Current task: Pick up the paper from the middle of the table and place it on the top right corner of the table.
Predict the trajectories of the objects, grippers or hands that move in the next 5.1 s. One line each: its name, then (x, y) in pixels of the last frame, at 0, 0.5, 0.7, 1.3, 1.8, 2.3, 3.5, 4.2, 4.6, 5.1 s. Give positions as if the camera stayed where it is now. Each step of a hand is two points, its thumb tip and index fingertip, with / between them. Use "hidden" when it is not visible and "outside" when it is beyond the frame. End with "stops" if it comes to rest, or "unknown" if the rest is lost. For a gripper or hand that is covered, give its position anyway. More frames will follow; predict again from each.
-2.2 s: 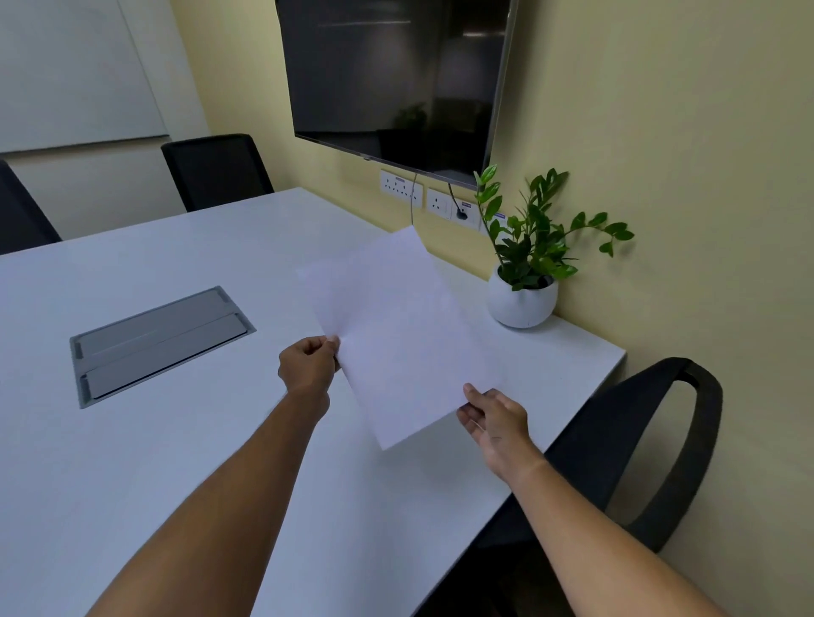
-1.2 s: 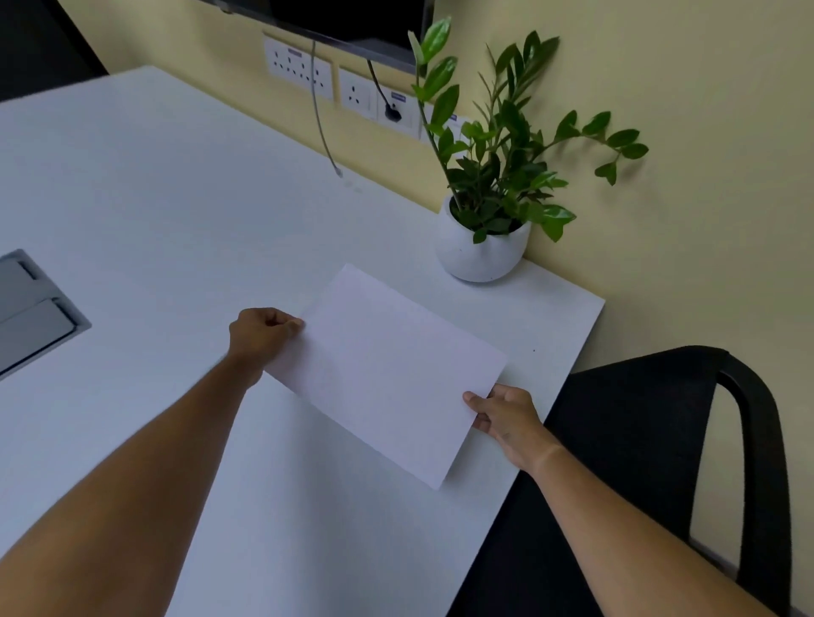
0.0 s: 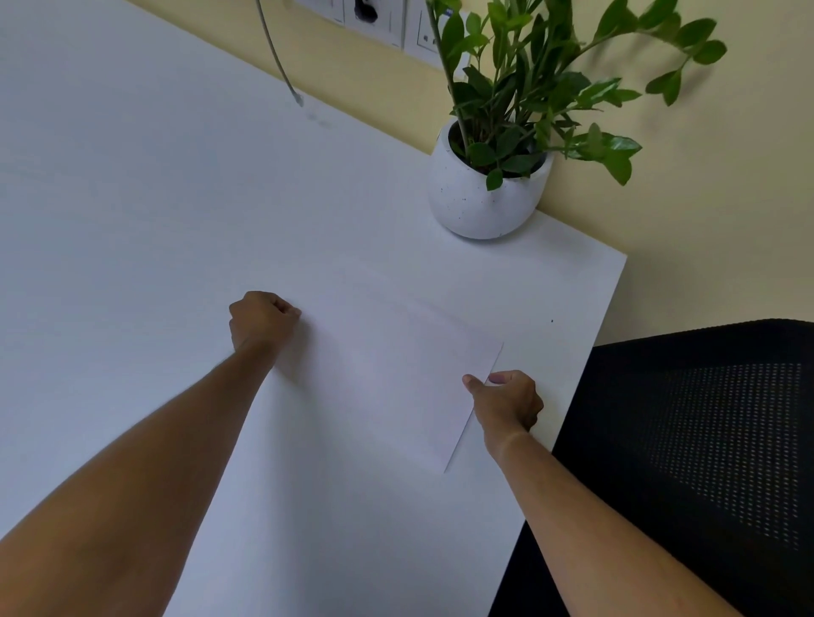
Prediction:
left hand: (292, 313)/(293, 315) (299, 307)/(291, 309) (330, 314)/(299, 292) (343, 337)/(265, 249) (161, 544)/outside unknown
right hand: (468, 377)/(489, 379) (471, 371)/(488, 378) (464, 359)/(485, 354) (382, 341)/(442, 251) (236, 502)/(304, 250) unknown

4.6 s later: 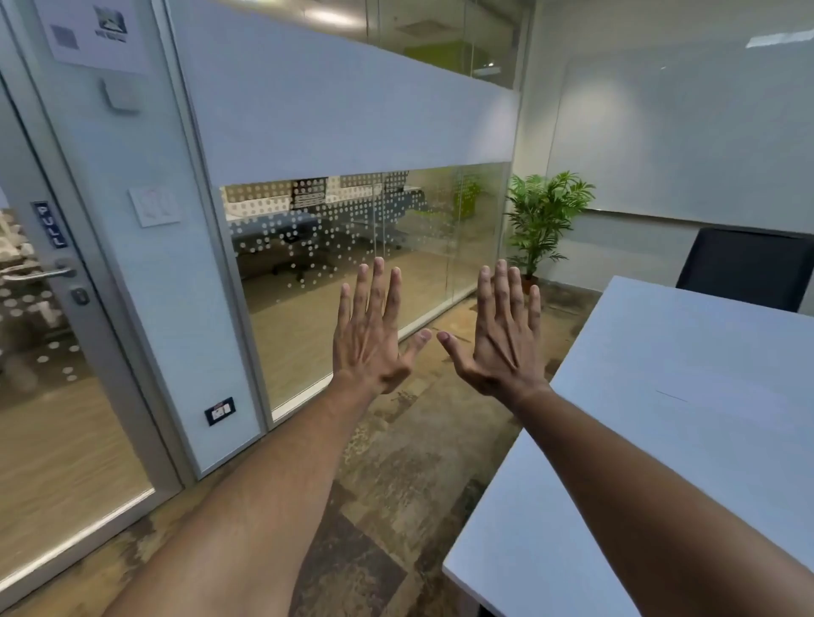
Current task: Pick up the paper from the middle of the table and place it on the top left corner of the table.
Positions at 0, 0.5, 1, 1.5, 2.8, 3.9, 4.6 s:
left hand: (426, 327)/(388, 265) (404, 276)/(386, 230) (462, 253)/(455, 216) (528, 244)/(528, 213) (687, 294)/(711, 275) (713, 374)/(733, 372) (726, 374)/(724, 375)
right hand: (442, 329)/(491, 269) (412, 282)/(456, 244) (471, 255)/(509, 230) (533, 249)/(570, 228) (691, 297)/(738, 295) (711, 394)/(718, 410) (717, 394)/(727, 415)

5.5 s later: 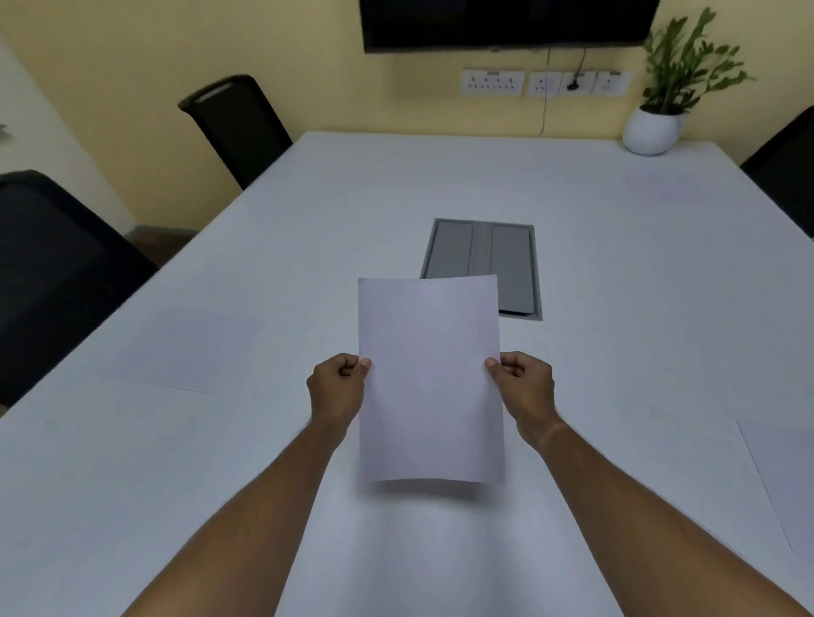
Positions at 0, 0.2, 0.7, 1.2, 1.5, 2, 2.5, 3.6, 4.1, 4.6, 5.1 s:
white paper sheet: (430, 379) (378, 370) (84, 440) outside outside outside outside outside outside (103, 106) (210, 93)
left hand: (364, 359)/(367, 367) (300, 351)/(300, 355) outside outside outside outside outside outside outside (106, 87)/(104, 88) (212, 70)/(211, 72)
right hand: (488, 363)/(488, 364) (443, 345)/(441, 346) (204, 358)/(201, 362) outside outside outside outside outside (19, 117)/(14, 118) (126, 113)/(124, 115) (223, 101)/(222, 102)

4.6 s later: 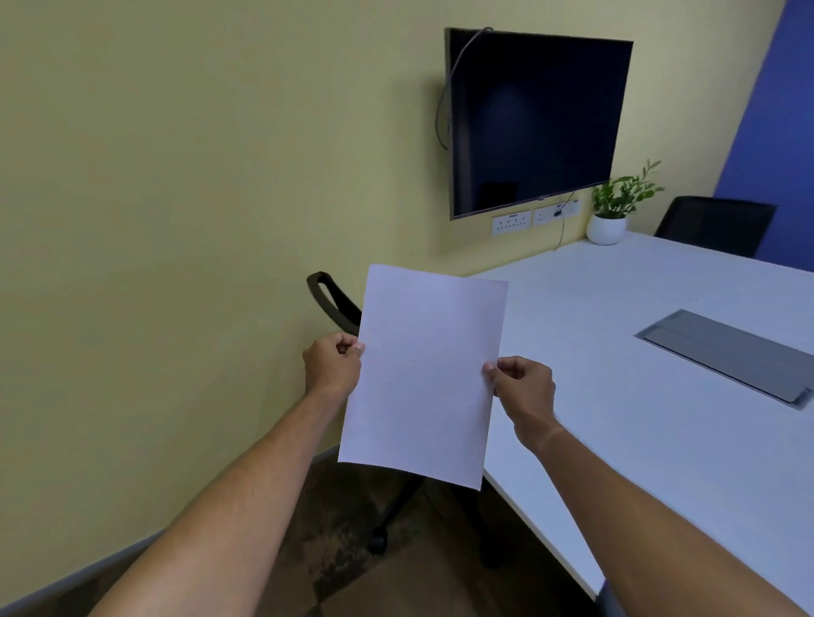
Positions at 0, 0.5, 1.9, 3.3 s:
white paper sheet: (424, 375) (447, 299) (447, 330) (446, 342)
left hand: (358, 344)/(361, 347) (407, 270)/(409, 273) (434, 311)/(434, 313) (437, 319)/(435, 320)
right hand: (489, 365)/(489, 370) (493, 300)/(493, 301) (469, 339)/(469, 338) (467, 348)/(470, 353)

